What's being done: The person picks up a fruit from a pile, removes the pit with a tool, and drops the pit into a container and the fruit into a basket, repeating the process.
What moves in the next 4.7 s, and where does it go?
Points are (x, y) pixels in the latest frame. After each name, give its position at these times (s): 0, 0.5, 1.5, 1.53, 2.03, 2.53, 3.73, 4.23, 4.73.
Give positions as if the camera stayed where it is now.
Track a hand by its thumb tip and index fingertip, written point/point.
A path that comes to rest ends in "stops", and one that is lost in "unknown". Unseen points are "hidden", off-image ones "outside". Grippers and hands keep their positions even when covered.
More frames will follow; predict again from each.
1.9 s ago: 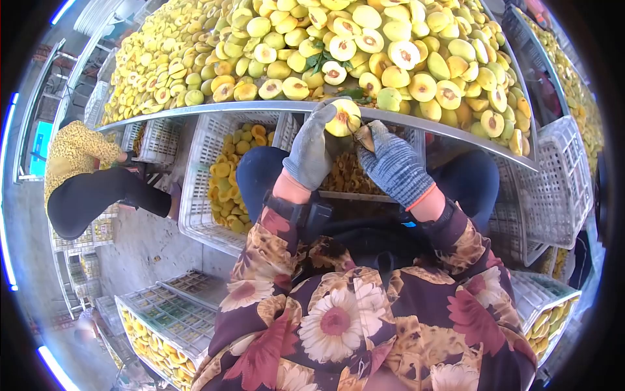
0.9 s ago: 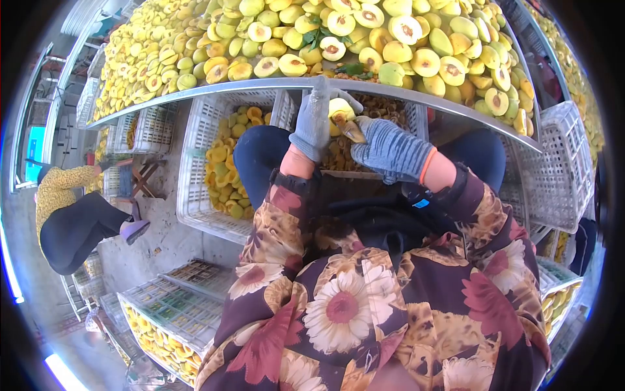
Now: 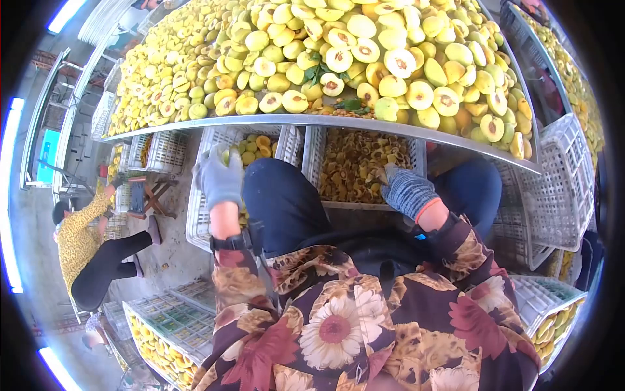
wooden-handled pitting tool: (382, 175) (377, 185) (375, 147) (368, 152) (350, 136) (360, 166) (349, 162) (345, 169) (346, 171)
yellow peach half: (332, 84) (336, 85) (329, 144) (330, 145) (328, 138) (327, 131) (335, 146) (334, 152) (335, 152)
left hand: (240, 142)/(233, 137) (340, 92)/(323, 78) (317, 127)/(342, 121) (321, 129)/(343, 122) (331, 132)/(353, 130) (324, 123)/(334, 113) (310, 129)/(340, 130) (314, 132)/(343, 138) (317, 128)/(346, 142)
right hand: (383, 188)/(387, 176) (377, 193)/(382, 179) (367, 151)/(373, 138) (363, 158)/(369, 143) (348, 150)/(350, 131) (355, 177)/(361, 162) (341, 177)/(345, 173) (340, 185)/(341, 176) (340, 189)/(341, 189)

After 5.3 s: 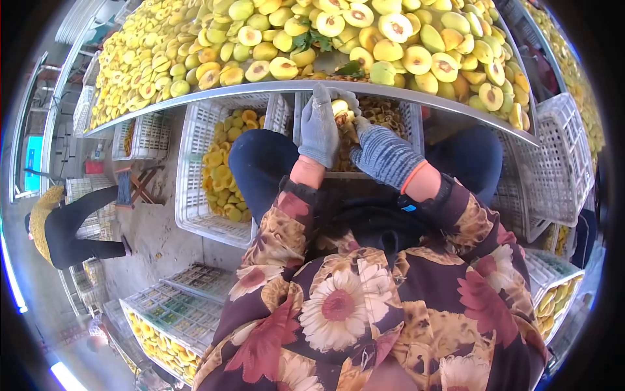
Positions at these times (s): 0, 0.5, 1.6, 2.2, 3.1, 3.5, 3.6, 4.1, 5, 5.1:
wooden-handled pitting tool: (353, 130) (388, 145) (383, 149) (359, 100) (342, 121) (340, 126) (340, 128) (339, 131) (342, 133) (341, 135)
yellow peach half: (283, 67) (283, 67) (284, 66) (323, 72) (324, 111) (325, 111) (325, 113) (330, 111) (332, 114) (331, 119)
left hand: (316, 86)/(351, 100) (224, 112)/(223, 111) (285, 71)/(269, 59) (314, 61)/(321, 53) (333, 101)/(327, 88) (319, 92)/(324, 86) (309, 87)/(325, 88) (316, 86)/(331, 96) (315, 86)/(340, 99) (320, 86)/(345, 106)
right hand: (353, 148)/(356, 130) (388, 154)/(391, 141) (389, 154)/(391, 149) (357, 113)/(366, 97) (336, 136)/(343, 123) (334, 146)/(336, 141) (334, 147)/(336, 142) (335, 147)/(337, 139) (335, 149)/(338, 148) (336, 151)/(340, 150)

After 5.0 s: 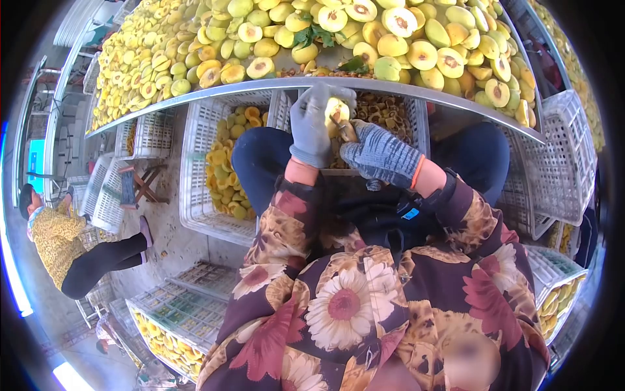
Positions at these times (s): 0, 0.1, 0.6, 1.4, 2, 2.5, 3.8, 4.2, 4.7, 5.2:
wooden-handled pitting tool: (347, 131) (346, 133) (343, 137) (373, 114) (372, 142) (378, 151) (355, 105) (353, 112) (353, 121) (353, 128)
yellow peach half: (337, 112) (336, 118) (338, 116) (352, 110) hidden hidden hidden hidden hidden hidden
yellow peach half: (250, 32) (250, 32) (250, 32) (250, 32) (250, 32) (247, 33) (334, 95) (336, 100) (340, 104) (340, 109)
left hand: (318, 84)/(345, 96) (324, 84)/(350, 103) (318, 84)/(349, 103) (344, 105)/(347, 98) (210, 128)/(196, 130) (287, 50)/(256, 43) (335, 89)/(338, 72) (333, 91)/(329, 80) (298, 72)/(350, 84) (303, 78)/(354, 92)
right hand: (340, 148)/(343, 147) (341, 150)/(345, 149) (342, 159)/(339, 161) (377, 127)/(375, 115) (381, 156)/(383, 144) (380, 165)/(382, 151) (350, 120)/(356, 106) (347, 134)/(351, 118) (347, 141)/(349, 146) (350, 156)/(355, 158)

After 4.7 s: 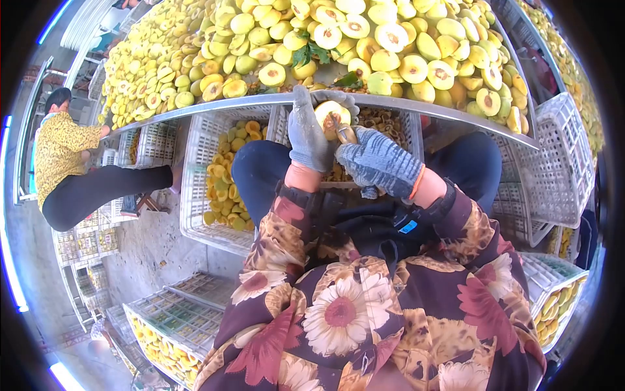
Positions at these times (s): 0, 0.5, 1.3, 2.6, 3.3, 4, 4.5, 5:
wooden-handled pitting tool: (345, 134) (345, 140) (349, 140) (398, 133) (348, 130) (347, 139) (346, 144) (345, 145)
yellow peach half: (332, 118) (332, 123) (349, 118) hidden hidden hidden hidden hidden
greenish-yellow peach half: (380, 83) (380, 83) (380, 83) (367, 72) (333, 118) (334, 127) stops
left hand: (293, 88)/(342, 99) (297, 94)/(346, 106) (314, 83)/(354, 98) (364, 67)/(363, 62) (346, 124)/(334, 99) (316, 101)/(337, 104) (310, 91)/(343, 113) (318, 91)/(350, 118)
right hand: (339, 153)/(342, 157) (342, 167)/(347, 169) (364, 160)/(345, 162) (394, 143)/(399, 129) (347, 145)/(354, 127) (343, 156)/(344, 149) (339, 164)/(342, 163) (348, 163)/(345, 173)

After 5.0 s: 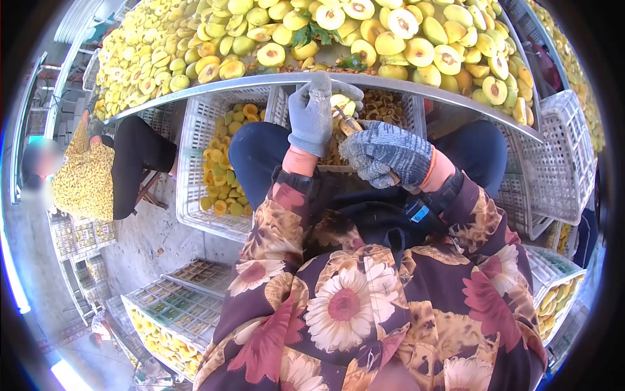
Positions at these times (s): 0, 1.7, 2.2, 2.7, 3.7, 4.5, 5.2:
wooden-handled pitting tool: (350, 126) (385, 144) (382, 146) (403, 131) (360, 122) (397, 98) (369, 126)
yellow peach half: (362, 53) (362, 53) (370, 53) (362, 44) (349, 105) (372, 98) (356, 114)
left hand: (321, 68)/(354, 97) (204, 121)/(190, 125) (368, 58)/(365, 34) (366, 47)/(356, 40) (356, 97)/(354, 85) (357, 86)/(373, 79) (357, 94)/(369, 94)
right hand: (352, 145)/(350, 156) (384, 148)/(385, 141) (389, 158)/(392, 150) (399, 138)/(406, 131) (353, 138)/(360, 124) (384, 104)/(384, 113) (371, 147)/(372, 117)

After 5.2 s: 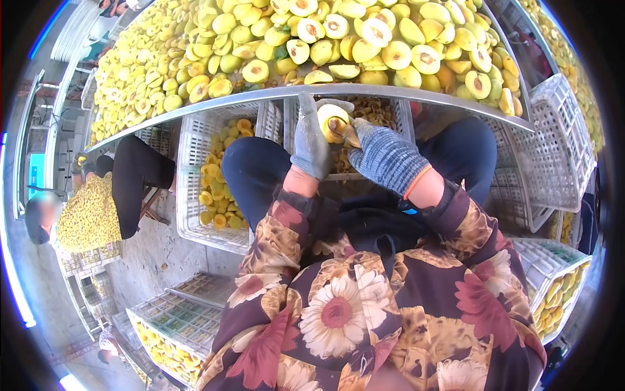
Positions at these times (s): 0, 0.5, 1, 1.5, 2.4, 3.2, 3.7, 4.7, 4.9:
wooden-handled pitting tool: (349, 134) (345, 147) (345, 146) (346, 144) (365, 143) (369, 124) (342, 118) (339, 133) (343, 127)
yellow peach half: (333, 123) (332, 131) (333, 127) (340, 122) (206, 158) hidden hidden hidden hidden
yellow peach half: (318, 77) (318, 77) (318, 77) (318, 77) (318, 77) (306, 74) (319, 108) (336, 112) (341, 107)
left hand: (331, 104)/(345, 103) (293, 93)/(344, 110) (295, 91)/(343, 112) (311, 85)/(347, 104) (191, 130)/(194, 125) (279, 64)/(310, 58) (317, 98)/(328, 83) (313, 87)/(347, 102) (323, 80)/(355, 96)
right hand: (352, 154)/(351, 125) (345, 163)/(347, 155) (353, 174)/(343, 174) (358, 157)/(350, 170) (367, 155)/(374, 144) (367, 132)/(371, 119) (340, 138)/(350, 121) (346, 148)/(339, 158) (356, 141)/(345, 152)

